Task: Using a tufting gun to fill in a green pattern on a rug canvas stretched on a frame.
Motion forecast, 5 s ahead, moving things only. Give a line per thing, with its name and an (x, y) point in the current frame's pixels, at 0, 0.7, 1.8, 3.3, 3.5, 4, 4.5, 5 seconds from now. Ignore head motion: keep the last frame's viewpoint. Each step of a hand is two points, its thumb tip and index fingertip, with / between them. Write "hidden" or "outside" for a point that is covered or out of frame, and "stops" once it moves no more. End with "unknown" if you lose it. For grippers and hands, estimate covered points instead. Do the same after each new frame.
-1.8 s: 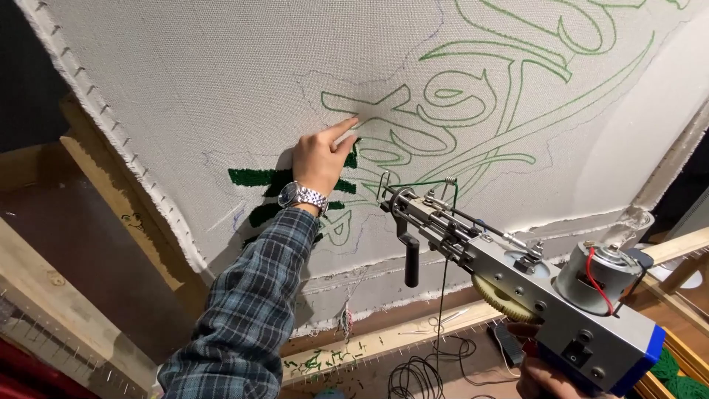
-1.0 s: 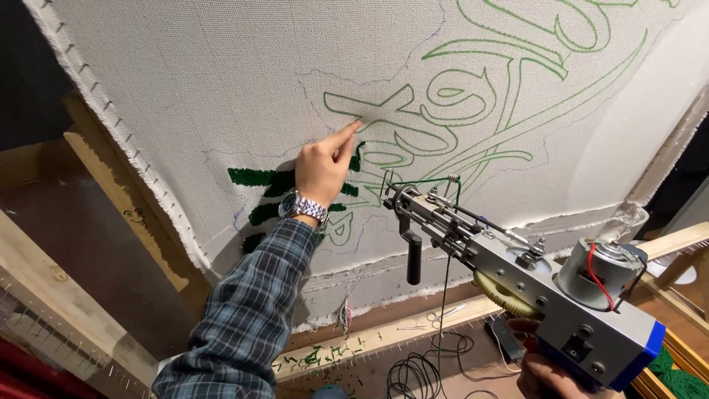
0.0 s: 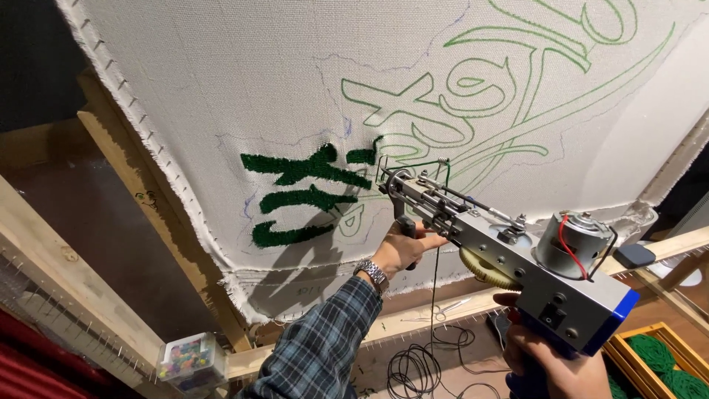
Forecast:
silver and blue tufting gun: (518, 264) (507, 253) (482, 222) (444, 221) (445, 220) (449, 211) (465, 216) (523, 254)
left hand: (446, 239)/(426, 246) (441, 232)/(417, 241) (429, 215)/(428, 221) (398, 197)/(392, 191) (399, 196)/(393, 193) (401, 190)/(396, 186) (414, 199)/(404, 196) (444, 220)/(447, 225)
right hand: (514, 328)/(501, 305) (501, 314)/(486, 286) (472, 276)/(460, 255) (435, 260)/(430, 258) (435, 261)/(431, 260) (434, 253)/(429, 249) (452, 265)/(445, 248) (513, 311)/(503, 286)

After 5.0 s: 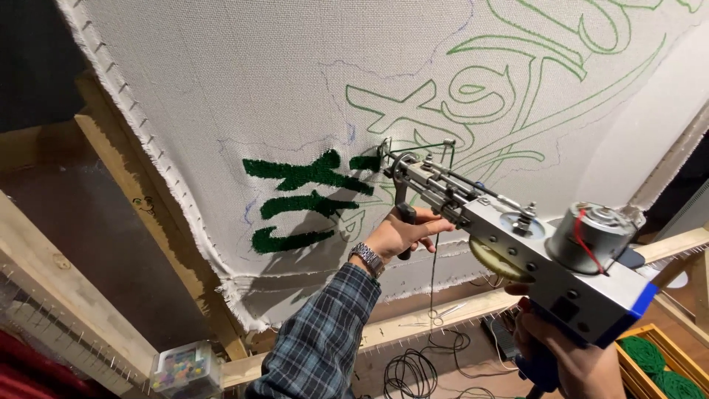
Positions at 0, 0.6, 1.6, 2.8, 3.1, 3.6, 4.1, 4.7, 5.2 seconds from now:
silver and blue tufting gun: (530, 257) (526, 266) (484, 232) (462, 227) (465, 226) (461, 220) stops
left hand: (449, 224)/(451, 229) (451, 239)/(450, 239) (429, 218)/(427, 219) (418, 211)/(407, 211) (420, 214)/(418, 215) (416, 207)/(408, 208) (413, 200)/(407, 197) (414, 202)/(402, 204) (412, 199)/(399, 197)
right hand: (521, 314)/(510, 290) (526, 326)/(511, 298) (480, 286)/(472, 268) (458, 273)/(448, 260) (462, 273)/(452, 260) (460, 274)/(454, 257) (452, 269)/(452, 266) (452, 267)/(439, 257) (451, 267)/(441, 262)

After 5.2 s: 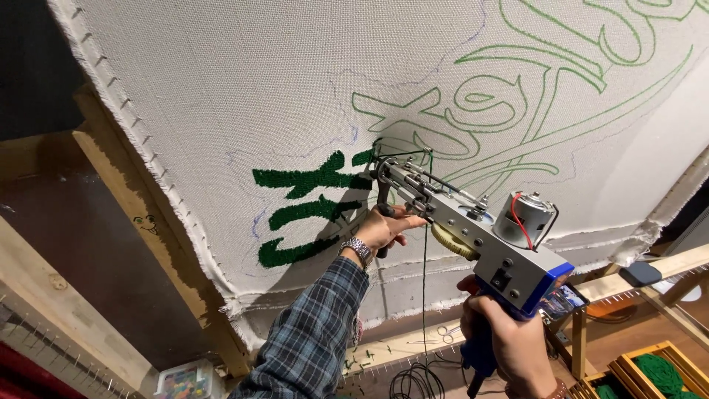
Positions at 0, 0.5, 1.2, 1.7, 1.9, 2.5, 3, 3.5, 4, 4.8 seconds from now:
silver and blue tufting gun: (481, 243) (481, 237) (484, 228) (484, 227) (486, 226) (483, 222) (489, 223) (516, 243) (594, 278) (569, 286)
left hand: (425, 220)/(411, 215) (428, 216)/(422, 218) (427, 211)/(419, 209) (428, 206)/(425, 210) (428, 205)/(424, 211) (428, 204)/(420, 209) (428, 203)/(425, 201) (447, 220)/(436, 220) (488, 244)/(481, 256) (482, 260)/(478, 259)
right hand: (472, 299)/(460, 292) (471, 293)/(457, 283) (476, 284)/(463, 276) (473, 283)/(461, 272) (474, 284)/(461, 278) (468, 282)/(458, 275) (471, 278)/(463, 276) (508, 305)/(487, 287) (597, 357)/(558, 324) (577, 361)/(550, 335)

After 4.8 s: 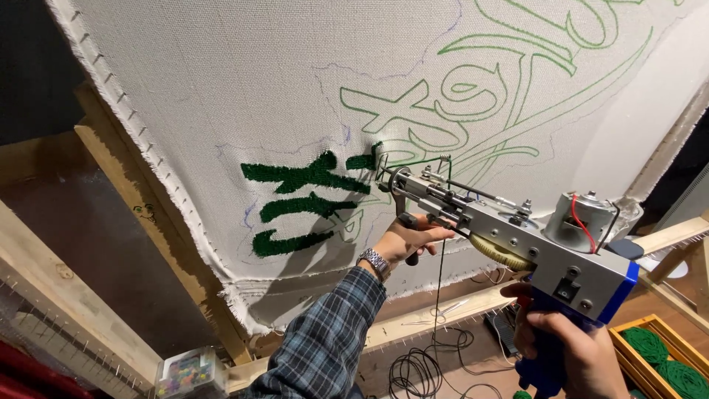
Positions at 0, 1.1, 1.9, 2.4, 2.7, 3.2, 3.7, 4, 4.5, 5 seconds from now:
silver and blue tufting gun: (527, 249) (453, 220) (449, 218) (451, 212) (449, 213) (456, 217) (494, 229) (531, 248) (539, 253) (521, 256)
left hand: (453, 232)/(450, 232) (406, 211)/(398, 219) (399, 198)/(392, 201) (398, 192)/(390, 196) (398, 193)/(391, 194) (402, 196)/(396, 195) (430, 208)/(434, 217) (451, 227)/(453, 229) (455, 237)/(455, 231) (442, 238)/(442, 237)
right hand: (531, 312)/(511, 293) (455, 277)/(462, 265) (450, 278)/(459, 278) (449, 265)/(454, 258) (451, 270)/(458, 263) (455, 269)/(454, 253) (494, 281)/(482, 263) (534, 304)/(513, 281) (543, 318)/(521, 291) (524, 317)/(506, 293)

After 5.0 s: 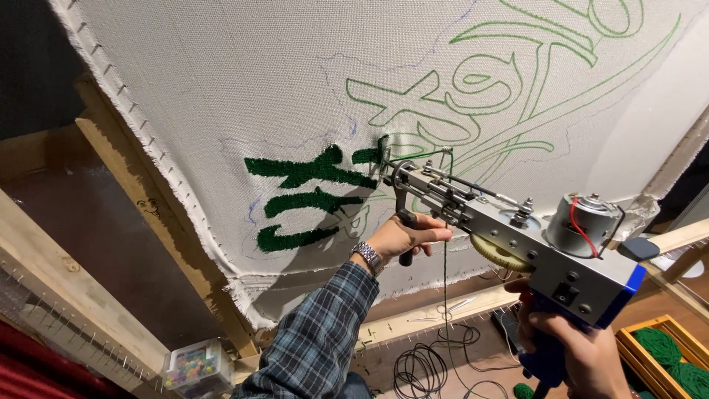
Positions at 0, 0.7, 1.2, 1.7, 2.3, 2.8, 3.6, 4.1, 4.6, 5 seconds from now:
silver and blue tufting gun: (532, 253) (557, 265) (546, 265) (531, 258) (506, 235) (465, 220) (453, 218) (453, 211) (455, 208) (459, 209)
left hand: (449, 233)/(449, 232) (380, 160)/(384, 163) (401, 224)/(412, 205) (447, 238)/(445, 236) (437, 215)/(417, 221) (416, 202)/(406, 208) (403, 193)/(398, 196) (404, 188)/(397, 196) stops
right hand: (533, 316)/(515, 291) (562, 331)/(533, 302) (555, 333)/(532, 303) (537, 328)/(515, 304) (503, 301)/(486, 275) (462, 287)/(463, 273) (436, 265)/(435, 272) (437, 253)/(437, 264) (440, 250)/(445, 263) (442, 255)/(439, 246)

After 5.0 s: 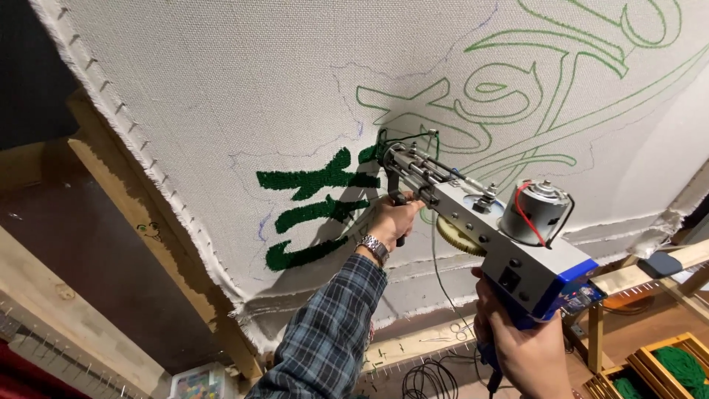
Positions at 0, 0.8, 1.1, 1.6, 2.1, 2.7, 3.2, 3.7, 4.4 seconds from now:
silver and blue tufting gun: (490, 235) (497, 224) (510, 228) (597, 262) (628, 283) (584, 274) (541, 248) (496, 235) (500, 228)
left hand: (423, 203)/(414, 215) (430, 185)/(415, 209) (434, 192)/(429, 203) (488, 235)/(489, 239) (511, 256)/(507, 262) (485, 247)/(483, 253) (464, 225)/(454, 231) (432, 208)/(434, 216) (434, 197)/(436, 212)
right hand: (477, 293)/(471, 280) (483, 278)/(484, 279) (497, 287)/(496, 284) (594, 336)/(569, 307) (636, 358)/(602, 328) (587, 349)/(571, 324) (539, 318)/(528, 294) (498, 315)/(510, 294) (503, 306)/(514, 284)

